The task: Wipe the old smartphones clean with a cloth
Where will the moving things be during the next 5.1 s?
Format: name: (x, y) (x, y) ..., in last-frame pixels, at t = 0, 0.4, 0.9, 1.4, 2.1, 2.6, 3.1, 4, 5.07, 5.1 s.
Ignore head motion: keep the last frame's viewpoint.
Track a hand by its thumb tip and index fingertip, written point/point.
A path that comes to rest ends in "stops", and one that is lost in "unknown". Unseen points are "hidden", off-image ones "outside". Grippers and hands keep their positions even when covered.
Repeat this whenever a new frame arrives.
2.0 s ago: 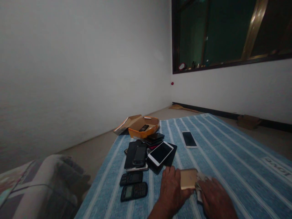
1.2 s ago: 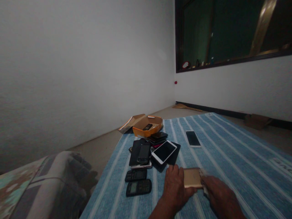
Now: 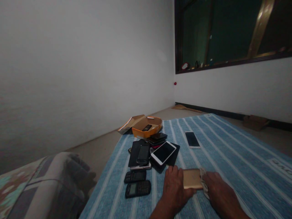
gold smartphone: (188, 179) (188, 179) (188, 178) (185, 179) (186, 178) (185, 180) (189, 178) (191, 183) (190, 187) (190, 187)
small pale cloth: (204, 182) (201, 182) (195, 176) (188, 172) (190, 168) (188, 176) (181, 179) (182, 194) hidden hidden
left hand: (195, 192)/(185, 177) (194, 192)/(185, 177) (194, 189)/(185, 175) (191, 186)/(185, 177) (191, 190)/(184, 176) (186, 192)/(181, 174) (186, 192)/(184, 181) (186, 203)/(185, 183) (189, 201)/(183, 185) (189, 199)/(183, 186)
right hand: (211, 186)/(202, 181) (204, 192)/(197, 181) (203, 183)/(191, 174) (193, 181)/(183, 175) (197, 179)/(187, 171) (195, 187)/(184, 179) (189, 193)/(178, 183) (187, 206)/(178, 196) (179, 215)/(167, 211) (179, 215)/(167, 211)

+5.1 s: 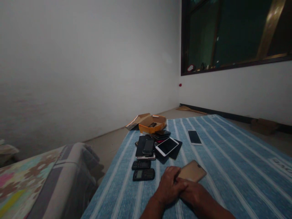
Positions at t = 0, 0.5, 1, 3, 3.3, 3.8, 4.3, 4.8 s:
small pale cloth: hidden (193, 178) (187, 184) (187, 175) (187, 182) (187, 193) (195, 177) (193, 180)
left hand: (187, 183)/(183, 173) (187, 180)/(184, 177) (186, 179)/(184, 179) stops
right hand: (178, 194)/(167, 191) (196, 183)/(188, 180) (192, 186)/(185, 185) (192, 186)/(184, 184) (186, 193)/(176, 189) (188, 191)/(180, 187) (196, 181)/(192, 179) (197, 184)/(192, 185)

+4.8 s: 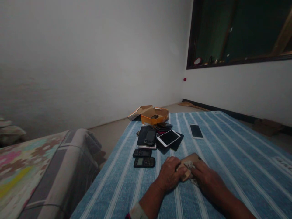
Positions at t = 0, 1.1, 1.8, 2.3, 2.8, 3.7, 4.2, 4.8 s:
small pale cloth: (192, 170) (191, 170) (188, 174) (196, 168) (192, 171) (186, 173) (184, 176) (186, 172)
right hand: (194, 175)/(190, 174) (195, 173)/(191, 173) (191, 174)/(186, 173) (199, 169)/(192, 167) (195, 172)/(188, 170) (190, 172)/(186, 173) (185, 174)/(181, 175) (190, 172)/(185, 172)

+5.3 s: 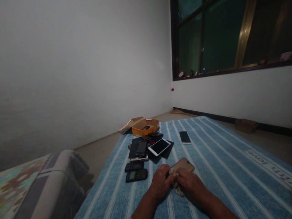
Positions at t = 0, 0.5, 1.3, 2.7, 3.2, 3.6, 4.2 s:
gold smartphone: (180, 168) (179, 170) (178, 171) (176, 175) stops
small pale cloth: (177, 183) (183, 177) (181, 178) (178, 169) (176, 170) (178, 164) (176, 166)
left hand: (175, 173)/(173, 177) (174, 173)/(173, 176) (175, 174)/(173, 178) (179, 190)/(174, 172) (179, 193)/(173, 167) (180, 196)/(171, 165) (176, 190)/(170, 168)
right hand: (178, 181)/(175, 181) (185, 178)/(180, 178) (185, 179)/(179, 179) (184, 177)/(174, 170) (182, 176)/(173, 169) (182, 168)/(176, 167) (179, 171)/(173, 169)

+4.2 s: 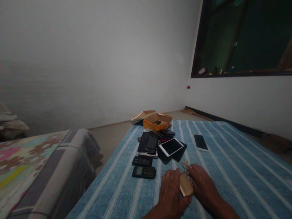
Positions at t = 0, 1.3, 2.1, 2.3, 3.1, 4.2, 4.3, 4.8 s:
gold smartphone: (186, 183) (189, 184) (191, 183) (194, 183) (195, 181) (193, 179) stops
small pale cloth: (188, 172) (189, 172) (185, 171) (195, 170) (201, 166) (201, 170) (201, 170) (202, 174)
left hand: (185, 198)/(181, 171) (186, 195)/(188, 170) (188, 191)/(193, 173) (185, 196)/(192, 173) (184, 197)/(191, 174) (181, 198)/(187, 171) stops
right hand: (191, 177)/(184, 173) (191, 170)/(187, 172) (190, 171)/(186, 172) (196, 165)/(194, 168) (204, 162)/(201, 167) (204, 166)/(202, 171) (204, 166)/(202, 170) (205, 173)/(205, 177)

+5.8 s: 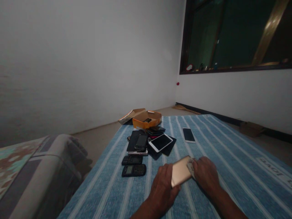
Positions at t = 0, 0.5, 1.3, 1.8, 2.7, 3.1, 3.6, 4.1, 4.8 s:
small pale cloth: (191, 167) (191, 168) (186, 168) (176, 178) (175, 172) (175, 172) (175, 166) (174, 172) (172, 178)
right hand: (193, 164)/(195, 167) (195, 163)/(196, 168) (189, 163)/(189, 165) (179, 176)/(174, 172) (178, 170)/(172, 164) (178, 172)/(171, 164) (178, 167)/(174, 163) (177, 171)/(170, 165) (175, 174)/(168, 166)

